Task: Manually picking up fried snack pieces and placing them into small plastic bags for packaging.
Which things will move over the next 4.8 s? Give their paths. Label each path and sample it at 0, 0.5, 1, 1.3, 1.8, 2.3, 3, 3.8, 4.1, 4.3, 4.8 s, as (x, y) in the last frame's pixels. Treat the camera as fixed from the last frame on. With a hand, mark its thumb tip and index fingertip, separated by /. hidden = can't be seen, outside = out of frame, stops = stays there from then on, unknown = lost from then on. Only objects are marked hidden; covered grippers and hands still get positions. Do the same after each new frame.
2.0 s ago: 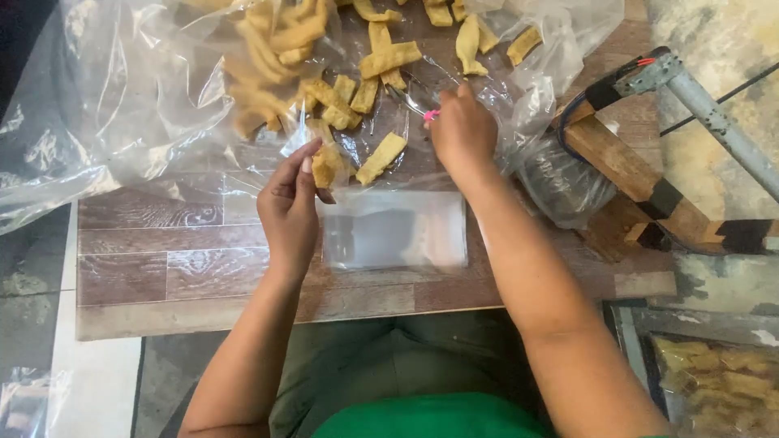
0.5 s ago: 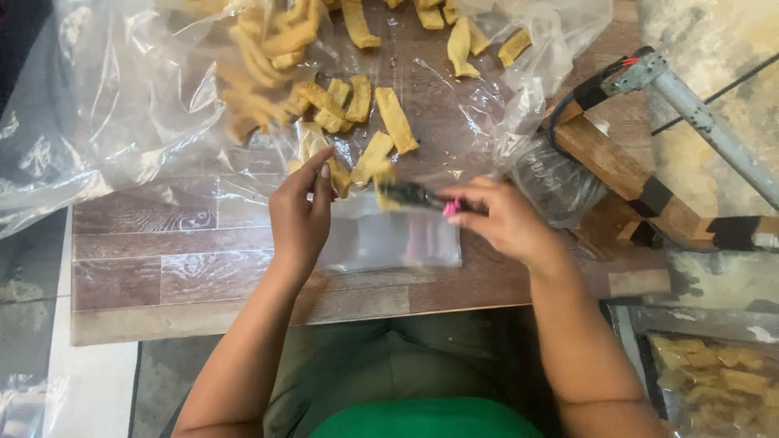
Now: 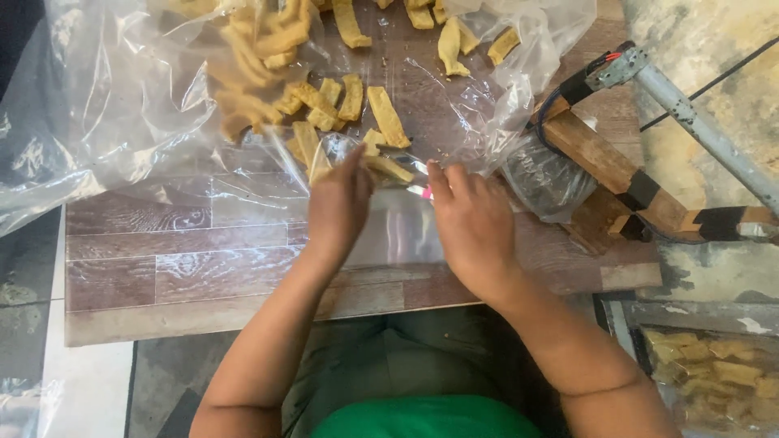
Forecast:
metal tongs with pink band: (420, 186) (427, 203) (433, 164) (458, 182) (457, 194) (447, 232) (497, 223) (510, 237) (514, 242) stops
small clear plastic bag: (310, 156) (320, 155) (312, 154) (314, 153) (313, 153) (336, 164) (375, 165) (455, 258) (474, 235) (486, 245) (525, 250)
yellow fried snack piece: (389, 168) (353, 163) hidden hidden hidden hidden hidden hidden hidden hidden hidden
long yellow fried snack piece: (387, 117) (387, 117) (382, 120) (391, 157) (393, 159) (374, 188) hidden hidden hidden hidden hidden
left hand: (364, 173)/(367, 147) (356, 173)/(367, 154) (320, 166)/(331, 147) (322, 162)/(334, 146) (331, 171)/(343, 154) (387, 215)/(397, 196) (372, 180)/(369, 159) (477, 253)/(467, 226) (488, 258)/(472, 219) (485, 222)/(497, 196) (509, 269)/(515, 266)
right hand: (442, 194)/(432, 170) (433, 221)/(427, 190) (433, 182)/(438, 157) (465, 199)/(465, 175) (459, 206)/(461, 184) (459, 249)/(450, 231) (497, 253)/(502, 208) (467, 224)/(472, 219) (533, 226)/(532, 203) (528, 226)/(525, 217) (555, 255)/(547, 251)

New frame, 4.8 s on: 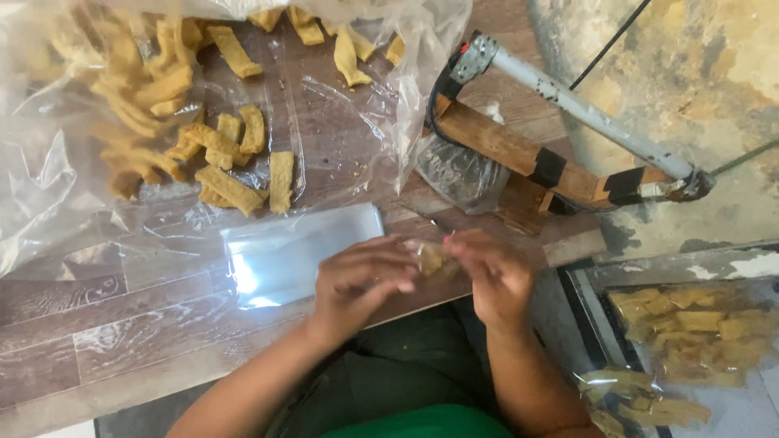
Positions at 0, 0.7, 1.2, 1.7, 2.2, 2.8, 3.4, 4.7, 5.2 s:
small clear plastic bag: (428, 258) (455, 226) (510, 181) (507, 185) (432, 228) (459, 352) (738, 343) hidden hidden
left hand: (412, 283)/(415, 280) (442, 210)/(464, 188) (524, 97)/(524, 99) (512, 101)/(513, 103) (392, 192)/(394, 192) (480, 405)/(484, 315) (544, 375)/(556, 320) (334, 280)/(337, 271) (331, 279)/(332, 273)
right hand: (463, 256)/(455, 254) (514, 218)/(510, 211) (597, 148)/(598, 152) (595, 148)/(588, 150) (530, 196)/(507, 206) (478, 264)/(498, 258) (771, 351)/(750, 348) (354, 274)/(350, 270) (356, 262)/(355, 262)

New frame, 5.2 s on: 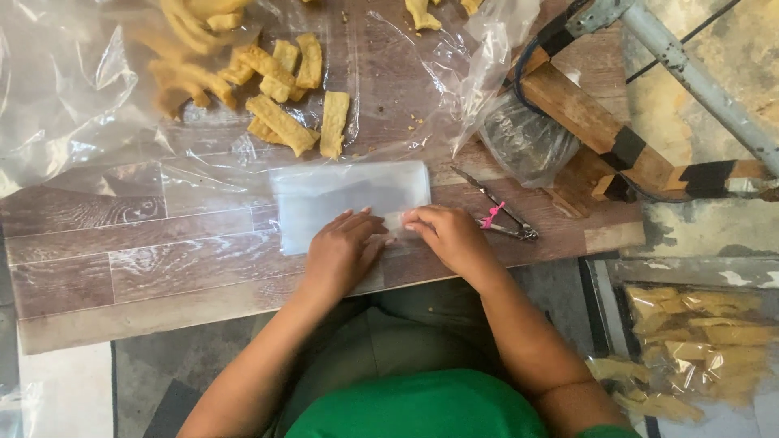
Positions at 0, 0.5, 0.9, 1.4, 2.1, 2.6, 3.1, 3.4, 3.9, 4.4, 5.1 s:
metal tongs with pink band: (491, 214) (491, 214) (491, 214) (486, 223) (361, 153) (421, 184) (420, 163) (424, 164) (408, 185) (368, 115) (430, 186)
small clear plastic bag: (355, 212) (376, 227) (413, 247) (365, 225) (221, 151) (265, 118) (286, 154) (281, 152) (309, 149) (268, 152) (321, 153)
flat yellow fried snack piece: (333, 124) (333, 124) (333, 124) (333, 124) (333, 124) (333, 124) (333, 124) (345, 114) (335, 158) hidden hidden
yellow fried snack piece: (281, 124) (281, 124) (281, 124) (281, 124) (300, 118) (335, 145) (309, 166) (307, 166) (305, 162) (302, 158) hidden
golden fried snack piece: (267, 66) (267, 66) (267, 66) (267, 66) (267, 66) (267, 66) (267, 66) (267, 66) (267, 66) (267, 66) (361, 159)
left hand: (383, 238)/(385, 232) (305, 216)/(316, 249) (403, 240)/(388, 247) (340, 248)/(350, 240) (244, 182)/(238, 157) (296, 131)/(294, 104) (267, 139)/(279, 118) (263, 141)/(272, 118) (319, 162)/(327, 135) (240, 138)/(249, 113) (347, 160)/(348, 124)
right hand: (411, 225)/(409, 224) (460, 200)/(453, 196) (415, 256)/(442, 267) (480, 239)/(495, 194) (365, 171)/(363, 139) (420, 200)/(412, 161) (411, 185)/(421, 152) (420, 184)/(422, 161) (406, 206)/(403, 176) (371, 126)/(368, 97) (430, 197)/(430, 160)

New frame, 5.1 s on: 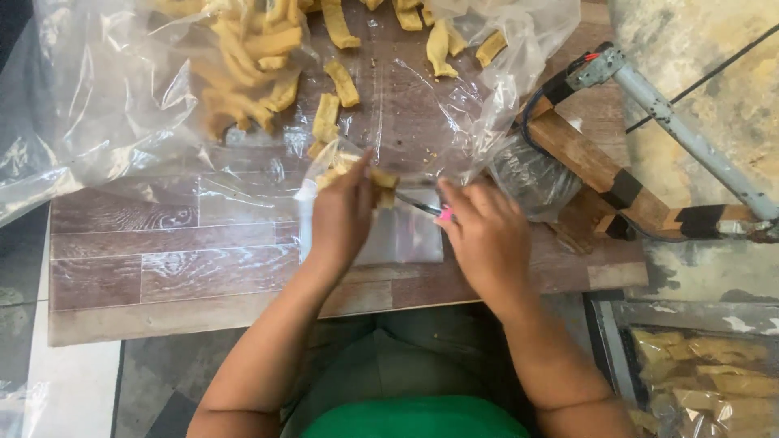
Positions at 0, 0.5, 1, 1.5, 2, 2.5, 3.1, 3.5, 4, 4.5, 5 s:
metal tongs with pink band: (439, 211) (491, 238) (497, 238) stops
small clear plastic bag: (343, 174) (409, 188) (474, 233) (484, 242) (523, 252) (528, 249) (593, 193) (586, 190) (576, 224) (516, 259) (543, 376)
left hand: (366, 181)/(369, 151) (377, 148)/(393, 124) (494, 287)/(515, 184) (500, 279)/(505, 219) (507, 264)/(524, 247) (528, 224)/(548, 192) (621, 132)/(618, 134) (632, 111)/(625, 114) (577, 195)/(580, 187) (527, 276)/(512, 198) (662, 422)/(654, 358)
right hand: (439, 219)/(440, 186) (470, 245)/(506, 202) (489, 237)/(493, 237) (538, 237)/(533, 227) (547, 256)/(537, 246) (598, 252)/(597, 230) (694, 188)/(676, 185) (699, 173)/(684, 174) (622, 206)/(648, 209) (497, 277)/(540, 245) (606, 318)/(640, 311)

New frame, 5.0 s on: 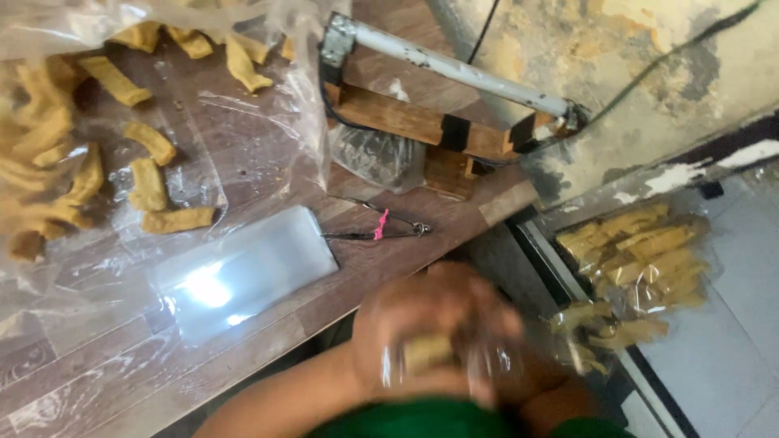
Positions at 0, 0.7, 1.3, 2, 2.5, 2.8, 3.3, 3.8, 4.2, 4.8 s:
metal tongs with pink band: (379, 225) (379, 225) (379, 225) (379, 225) (379, 225) (379, 225) (379, 225) (380, 237) (204, 208) (271, 258)
small clear plastic bag: (441, 355) (663, 237) hidden hidden hidden hidden hidden hidden hidden hidden
small clear plastic bag: hidden hidden hidden (251, 277) (242, 280) (252, 281) (293, 314) (48, 399) (37, 326) (126, 266)
pale yellow fried snack piece: (148, 184) (148, 184) (148, 184) (148, 184) (148, 184) (148, 184) (148, 184) (148, 184) (148, 184) (196, 268)
left hand: (483, 394)/(468, 327) (494, 327)/(499, 275) (364, 281)/(362, 252) (268, 299)/(271, 295) (186, 295)/(187, 292) (181, 284)/(202, 309) (301, 323)/(287, 298) (39, 427)/(50, 408) (61, 340)/(66, 329) (172, 281)/(181, 263)
right hand: (505, 256)/(531, 236) (686, 245)/(712, 237) (412, 261)/(417, 246) (301, 283)/(303, 278) (290, 232)/(300, 230) (295, 224)/(308, 221) (304, 299)/(313, 285) (378, 255)/(375, 215) (216, 224)/(206, 196) (282, 267)/(264, 247)

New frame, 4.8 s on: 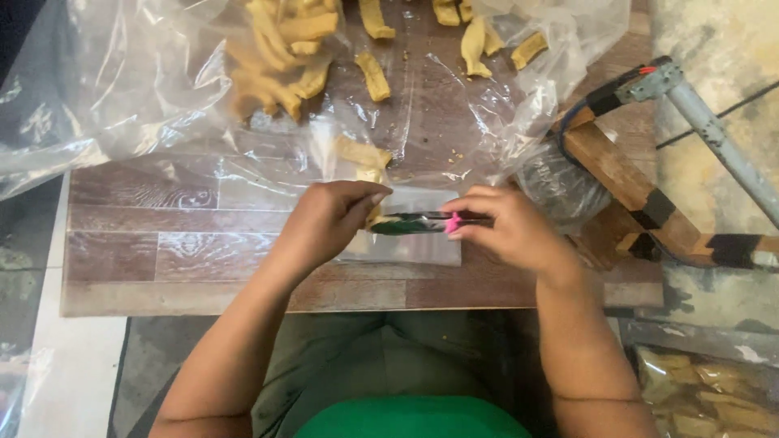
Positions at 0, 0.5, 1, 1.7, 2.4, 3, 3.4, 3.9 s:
metal tongs with pink band: (444, 223) (421, 173) (506, 223) (478, 218) (467, 218) (495, 229) (440, 152) (484, 208)
small clear plastic bag: (343, 164) (335, 167) (350, 146) (375, 146) (370, 141) (370, 144) (342, 146) (346, 140)
yellow fried snack piece: (363, 153) (365, 145) (429, 189) (414, 199) (403, 172) hidden hidden hidden
pale yellow fried snack piece: (369, 195) (351, 179) (386, 164) (391, 168) (366, 141) hidden hidden hidden
curved yellow fried snack piece: (374, 75) (374, 75) (374, 75) (374, 75) (374, 75) (374, 75) (374, 75) (426, 134)
left hand: (369, 197)/(380, 186) (332, 179)/(339, 169) (386, 180)/(395, 161) (393, 177)/(404, 158) (389, 160)/(405, 137) (414, 170)/(433, 150) (326, 152)/(339, 129) (358, 162)/(371, 139)
right hand: (453, 236)/(445, 210) (424, 189)/(428, 161) (516, 243)/(509, 210) (489, 230)/(482, 207) (471, 237)/(471, 215) (495, 242)/(499, 212) (440, 168)/(453, 129) (481, 216)/(478, 204)

